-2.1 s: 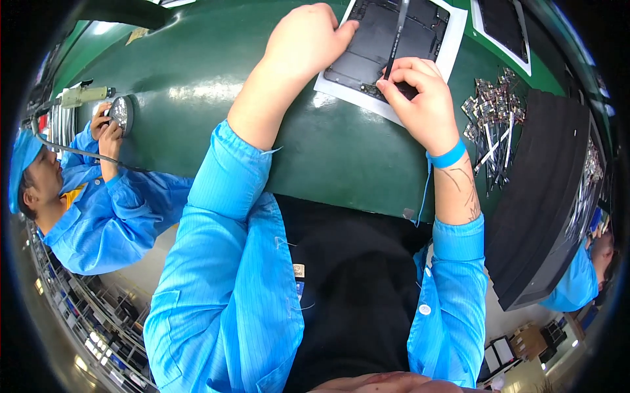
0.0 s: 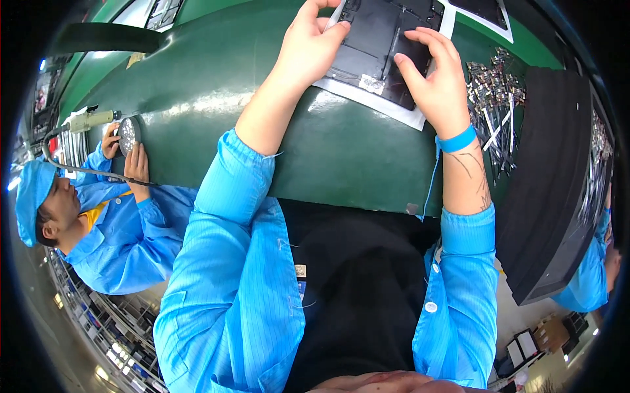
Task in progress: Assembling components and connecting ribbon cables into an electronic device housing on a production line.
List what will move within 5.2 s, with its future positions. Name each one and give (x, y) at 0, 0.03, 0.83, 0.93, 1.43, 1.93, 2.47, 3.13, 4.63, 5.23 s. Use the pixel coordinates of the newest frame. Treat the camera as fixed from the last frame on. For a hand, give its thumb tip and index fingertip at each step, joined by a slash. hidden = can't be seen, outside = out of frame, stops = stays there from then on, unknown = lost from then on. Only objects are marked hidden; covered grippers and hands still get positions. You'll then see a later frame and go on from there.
black tablet housing on white sheet: (382, 47) (381, 43) outside outside outside outside stops
black tablet housing on white sheet: (479, 10) (479, 10) (479, 10) (479, 10) (479, 10) (479, 10) outside (409, 53) (397, 45) (397, 45)
ribbon cable with small circuit board: (390, 51) (390, 51) outside outside hidden hidden hidden hidden hidden hidden
ribbon cable with small circuit board: hidden hidden hidden hidden hidden hidden hidden (508, 63) (406, 56) (393, 44)
left hand: (343, 25)/(339, 9) (342, 23)/(337, 6) outside outside outside (425, 2)/outside outside (352, 104)/(356, 98) (402, 59)/(401, 49) (396, 61)/(397, 45)
right hand: (398, 59)/(411, 34) (400, 55)/(412, 32) (418, 64)/(425, 46) (416, 65)/(425, 46) (410, 63)/(418, 44) (410, 64)/(420, 44) (432, 55)/(439, 39) (503, 58)/(515, 57) (435, 62)/(432, 43) (415, 93)/(420, 90)

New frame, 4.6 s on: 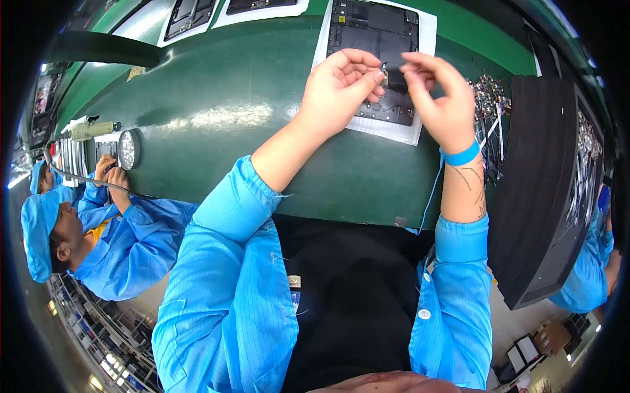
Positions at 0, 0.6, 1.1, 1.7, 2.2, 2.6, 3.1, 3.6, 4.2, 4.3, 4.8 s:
ribbon cable with small circuit board: (382, 71) (370, 61) (384, 69) (390, 80) (390, 77) (392, 80) (389, 80) (391, 85) stops
left hand: (378, 75)/(378, 64) (373, 76)/(374, 61) (377, 82)/(382, 70) (378, 86)/(386, 75) (378, 82)/(384, 71) (377, 82)/(382, 71) (377, 78)/(381, 67) (381, 82)/(386, 74) (382, 85)/(388, 76) (381, 86)/(387, 77) (384, 86)/(385, 82)
right hand: (409, 75)/(405, 57) (393, 106)/(399, 103) (409, 101)/(417, 101) (406, 105)/(410, 100) (405, 103)/(407, 100) (400, 94)/(399, 89) (398, 87)/(394, 84) (399, 93)/(395, 90) (400, 101)/(397, 98) (400, 99)/(396, 97) (401, 96)/(395, 92)

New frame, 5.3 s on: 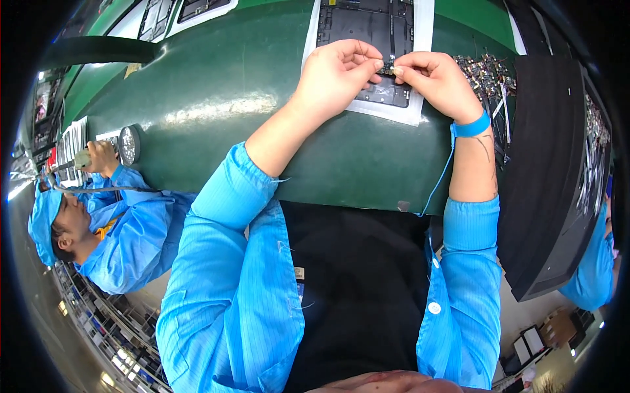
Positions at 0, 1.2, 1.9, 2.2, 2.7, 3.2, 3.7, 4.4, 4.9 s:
black tablet housing on white sheet: (366, 41) (366, 41) (366, 41) (366, 41) (366, 41) (366, 41) (366, 41) (361, 40) outside
ribbon cable with small circuit board: (389, 65) (353, 59) (365, 75) (365, 77) (360, 73) (367, 75) (367, 67) (373, 62) (354, 11)
left hand: (378, 64)/(379, 60) (345, 64)/(346, 60) (346, 83)/(348, 76) (346, 84)/(348, 77) (347, 85)/(348, 80) (352, 89)/(354, 80) (351, 75)/(351, 70) (322, 42)/(308, 51) (299, 2)/(295, 1)
right hand: (399, 72)/(391, 68) (359, 73)/(362, 68) (368, 82)/(377, 78) (371, 84)/(380, 80) (368, 90)/(374, 82) (373, 92)/(378, 86) (372, 92)/(374, 86) (386, 73)/(388, 71) (400, 51)/(401, 46)

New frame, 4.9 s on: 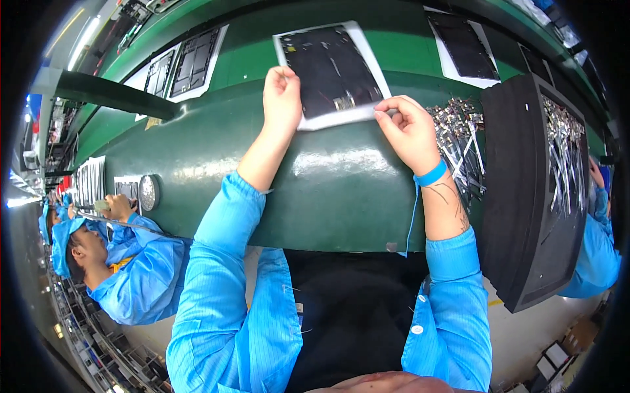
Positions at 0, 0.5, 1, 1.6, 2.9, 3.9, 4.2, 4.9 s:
black tablet housing on white sheet: (330, 72) (307, 35) stops
ribbon cable with small circuit board: hidden hidden hidden (448, 95) (365, 93) (347, 68) (368, 87) (374, 83)
left hand: (296, 77)/(293, 76) (330, 55)/(334, 54) (351, 94)/(352, 90) (350, 95)/(353, 93) (350, 74)/(352, 78) (337, 67)/(335, 64) (363, 92)/(360, 88) (368, 91)/(368, 84)
right hand: (378, 116)/(379, 111) (391, 110)/(391, 105) (429, 112)/(442, 106) (440, 100)/(449, 87) (402, 161)/(406, 159) (364, 97)/(367, 96) (371, 95)/(371, 85) (377, 89)/(379, 82)

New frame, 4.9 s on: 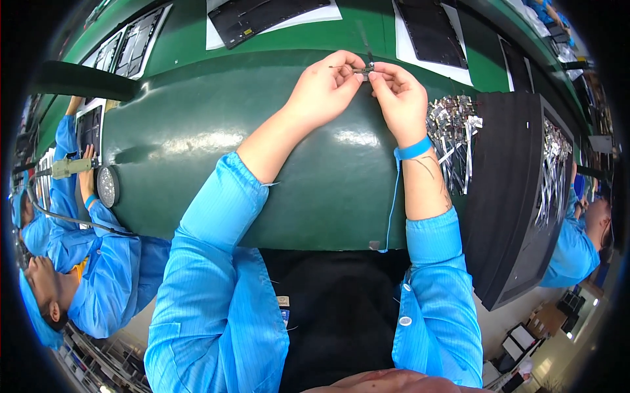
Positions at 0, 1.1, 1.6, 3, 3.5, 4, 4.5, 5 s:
black tablet housing on white sheet: (431, 31) (431, 31) (431, 31) (431, 31) (431, 31) (384, 31) (361, 65) (352, 67)
ribbon cable with small circuit board: (366, 69) (358, 65) (361, 69) (369, 71) (367, 72) (326, 38) (348, 50) (377, 89)
left hand: (360, 78)/(358, 69) (349, 73)/(348, 71) (353, 76)/(353, 72) (360, 79)/(359, 76) (360, 79)/(357, 76) (323, 49)/(320, 46) (339, 60)/(338, 55) (366, 99)/(366, 93)
right hand: (368, 75)/(370, 67) (368, 79)/(372, 67) (372, 75)/(391, 61) (384, 71)/(407, 57) (381, 75)/(403, 55) (387, 75)/(379, 70) (365, 124)/(352, 120) (385, 91)/(391, 90)

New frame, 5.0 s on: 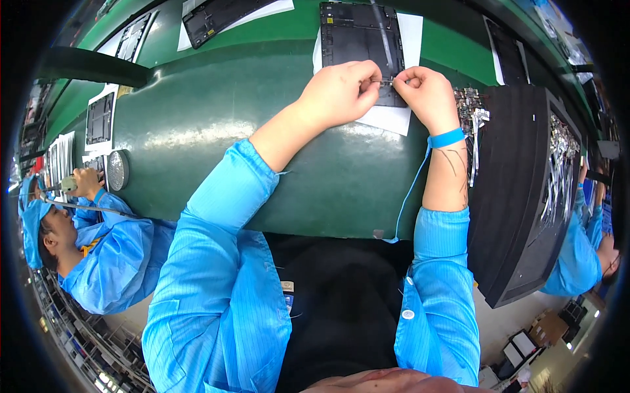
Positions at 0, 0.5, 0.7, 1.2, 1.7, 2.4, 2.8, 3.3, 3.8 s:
left hand: (375, 87)/(375, 82) (365, 80)/(362, 76) (365, 76)/(362, 74) (368, 71)/(371, 67) (366, 69)/(370, 66) (365, 69)/(370, 67) (365, 71)/(370, 67) (368, 73)/(373, 70) (373, 85)/(377, 78)
right hand: (395, 82)/(401, 82) (391, 87)/(394, 85) (390, 86)/(391, 84) (391, 79)/(387, 72) (385, 82)/(384, 76) (384, 81)/(383, 78) (384, 84)/(383, 80) (385, 85)/(384, 81) (388, 91)/(387, 88)

